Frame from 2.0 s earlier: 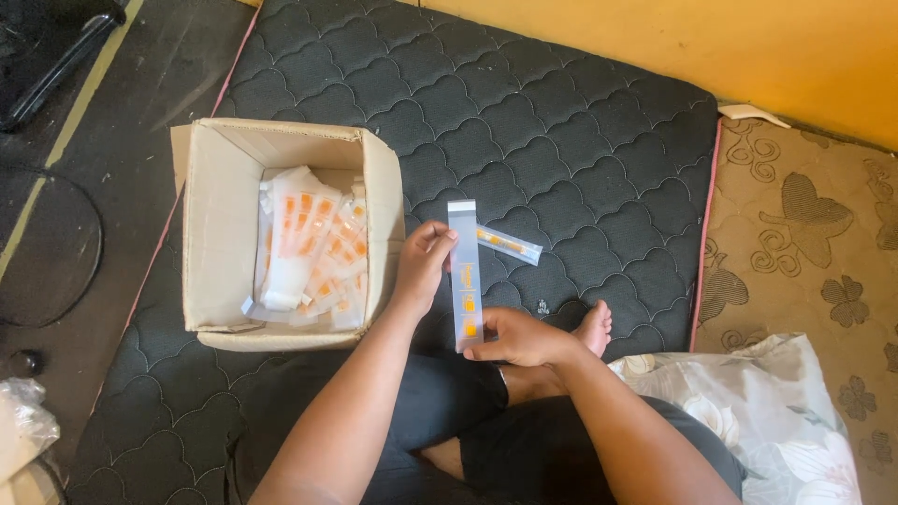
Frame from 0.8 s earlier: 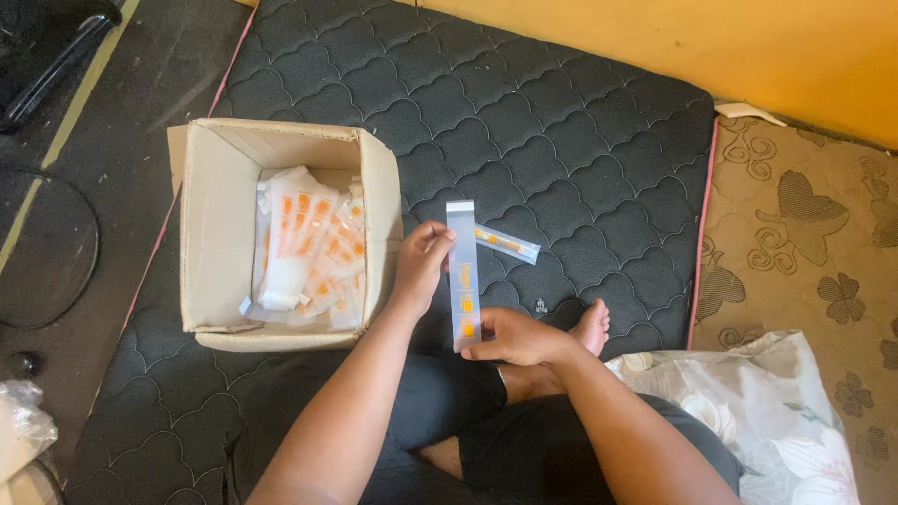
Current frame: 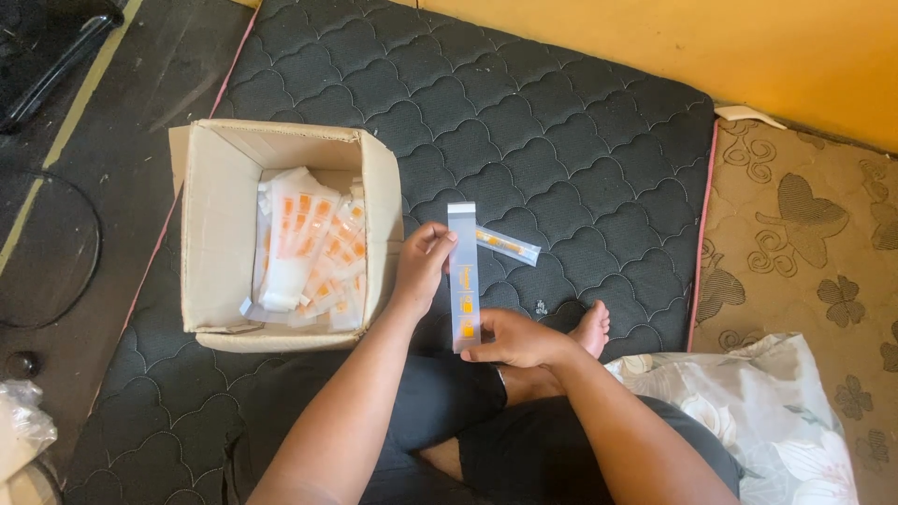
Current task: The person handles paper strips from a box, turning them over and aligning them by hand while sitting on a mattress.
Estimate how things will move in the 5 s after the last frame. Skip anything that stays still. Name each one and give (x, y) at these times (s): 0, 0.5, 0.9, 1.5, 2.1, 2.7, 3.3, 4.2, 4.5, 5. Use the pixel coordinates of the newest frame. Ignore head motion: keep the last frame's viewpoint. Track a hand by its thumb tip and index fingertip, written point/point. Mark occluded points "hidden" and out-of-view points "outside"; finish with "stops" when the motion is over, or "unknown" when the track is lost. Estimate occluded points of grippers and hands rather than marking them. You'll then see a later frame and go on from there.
translucent strip with orange print: (464, 278) (463, 277) (464, 276) (465, 277) (538, 249) (525, 247) (494, 244) stops
left hand: (457, 235)/(456, 243) (456, 235)/(456, 244) (457, 234)/(457, 245) (459, 237)/(461, 244) (486, 254)/(485, 258) (453, 251)/(451, 251) (423, 241)/(421, 241) stops
right hand: (463, 358)/(450, 339) (464, 356)/(454, 332) (462, 350)/(454, 324) (463, 332)/(450, 319) (513, 263)/(514, 261) (528, 252)/(523, 248) (568, 243)/(550, 226) stops

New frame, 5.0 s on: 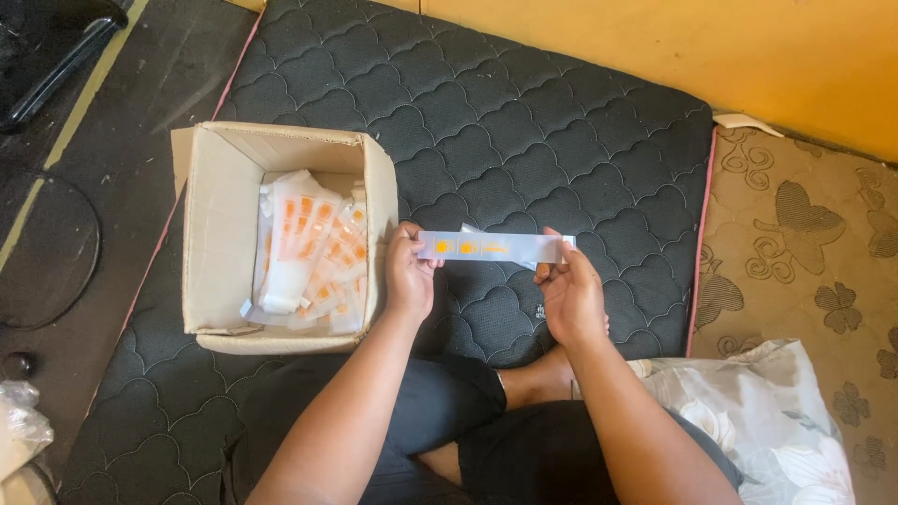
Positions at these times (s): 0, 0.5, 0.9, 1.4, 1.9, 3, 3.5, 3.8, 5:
translucent strip with orange print: (495, 247) (495, 247) (495, 244) (464, 258) (504, 285) (457, 305) stops
left hand: (424, 243)/(420, 241) (423, 242)/(419, 241) (424, 238)/(420, 235) (450, 238)/(450, 236) (489, 269)/(490, 274) (450, 233)/(450, 244) (442, 226)/(441, 240) stops
right hand: (568, 247)/(550, 230) (566, 247)/(550, 231) (563, 247)/(552, 232) (535, 253)/(535, 239) (520, 264)/(517, 284) (455, 347)/(456, 346) (466, 377)/(462, 373) stops

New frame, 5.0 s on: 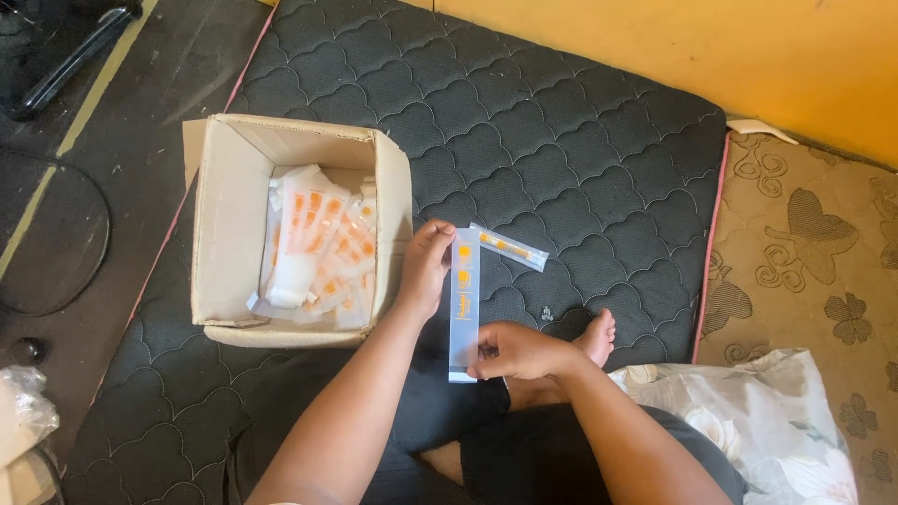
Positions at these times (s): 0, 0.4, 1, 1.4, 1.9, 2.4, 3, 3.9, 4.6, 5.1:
translucent strip with orange print: (464, 304) (465, 304) (466, 303) (465, 302) (495, 280) (546, 261) (503, 236) (504, 244) stops
left hand: (453, 226)/(452, 240) (453, 226)/(452, 239) (451, 226)/(452, 239) (453, 227)/(453, 239) (463, 229)/(477, 230) (510, 276)/(503, 269) (437, 241)/(433, 238) (434, 241)/(430, 235) (434, 238)/(428, 229) (439, 235)/(441, 229)
right hand: (475, 374)/(470, 369) (474, 373)/(471, 369) (469, 368)/(470, 366) (466, 368)/(466, 365) (469, 317)/(466, 314) (510, 264)/(512, 276) (567, 250)/(561, 248) (580, 248)/(575, 245) stops

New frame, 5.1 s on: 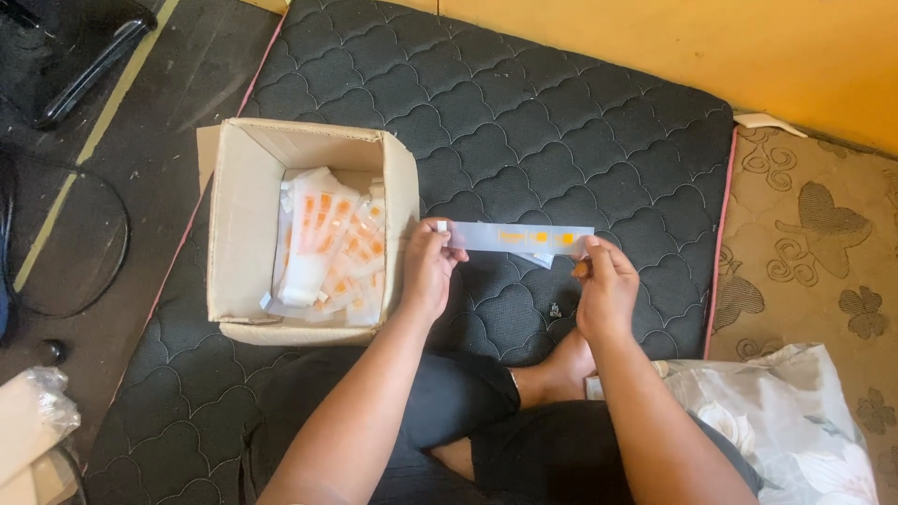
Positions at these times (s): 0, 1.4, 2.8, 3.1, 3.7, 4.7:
translucent strip with orange print: (515, 238) (539, 265) (508, 257) stops
left hand: (447, 233)/(449, 227) (476, 271)/(468, 262) (462, 260)/(458, 260) (459, 256)/(454, 256) (455, 253)/(448, 252) (453, 249)/(450, 248)
right hand: (592, 241)/(586, 238) (606, 289)/(529, 282) (585, 258)/(580, 254) stops

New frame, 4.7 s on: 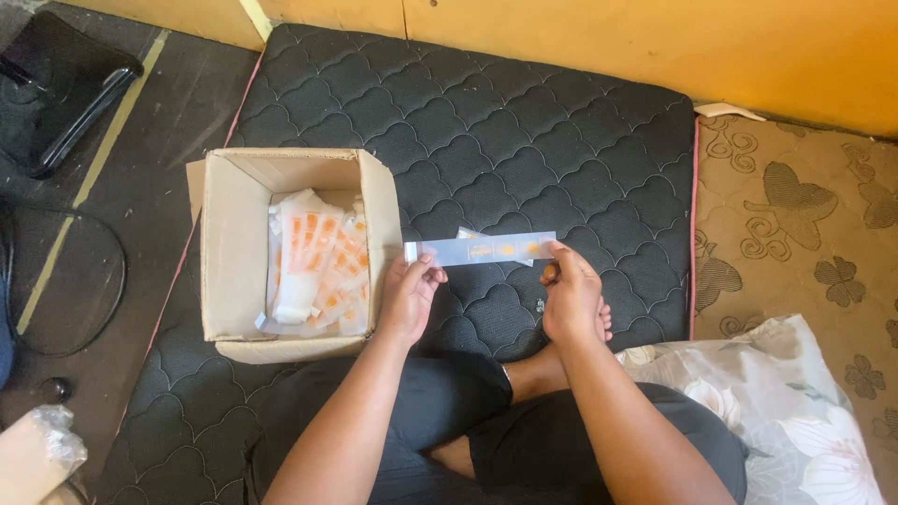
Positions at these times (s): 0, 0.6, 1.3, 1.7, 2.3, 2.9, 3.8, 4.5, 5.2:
translucent strip with orange print: (481, 250) (481, 249) (490, 317) (461, 301) (449, 299) (441, 271) (458, 248) (458, 254) (472, 266)
left hand: (431, 252)/(429, 251) (429, 250)/(431, 249) (473, 277)/(473, 278) (448, 263)/(447, 270) (436, 256)/(436, 264) (430, 226)/(427, 236) (451, 202)/(449, 208) (450, 208)/(446, 216) (468, 218)/(469, 222)
right hand: (555, 248)/(550, 245) (554, 250)/(549, 245) (475, 283)/(470, 298) (457, 317)/(454, 318) (462, 375)/(459, 368) (450, 351)/(446, 342) (457, 330)/(456, 320) (457, 337)/(458, 328) (447, 330)/(446, 319)

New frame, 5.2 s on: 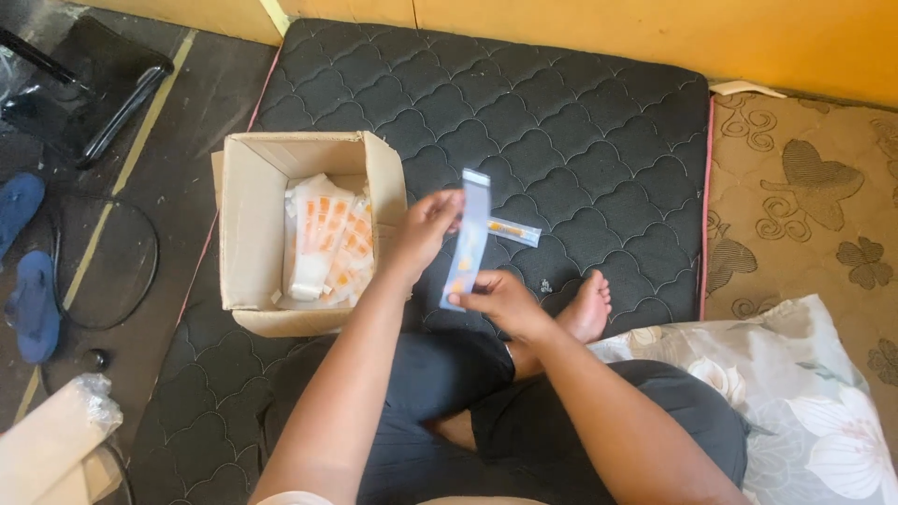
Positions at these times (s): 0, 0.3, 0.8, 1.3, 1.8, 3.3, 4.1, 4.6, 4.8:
translucent strip with orange print: (470, 240) (495, 254) (501, 255) (495, 240) (494, 240) (497, 238) (498, 237) (483, 244) (471, 271)
left hand: (465, 192)/(467, 198) (454, 268)/(464, 282) (453, 267)/(456, 282) (424, 251)/(425, 266) (424, 249)/(426, 264) (422, 247)/(428, 259) (425, 243)/(434, 254) (420, 242)/(434, 255) (440, 251)/(452, 267)
right hand: (445, 301)/(446, 291) (462, 268)/(466, 267) (479, 256)/(482, 269) (551, 227)/(545, 217) (553, 226)/(546, 214) (555, 225)/(546, 215) (559, 225)/(547, 214) (549, 238)/(563, 213) (484, 252)/(483, 243)

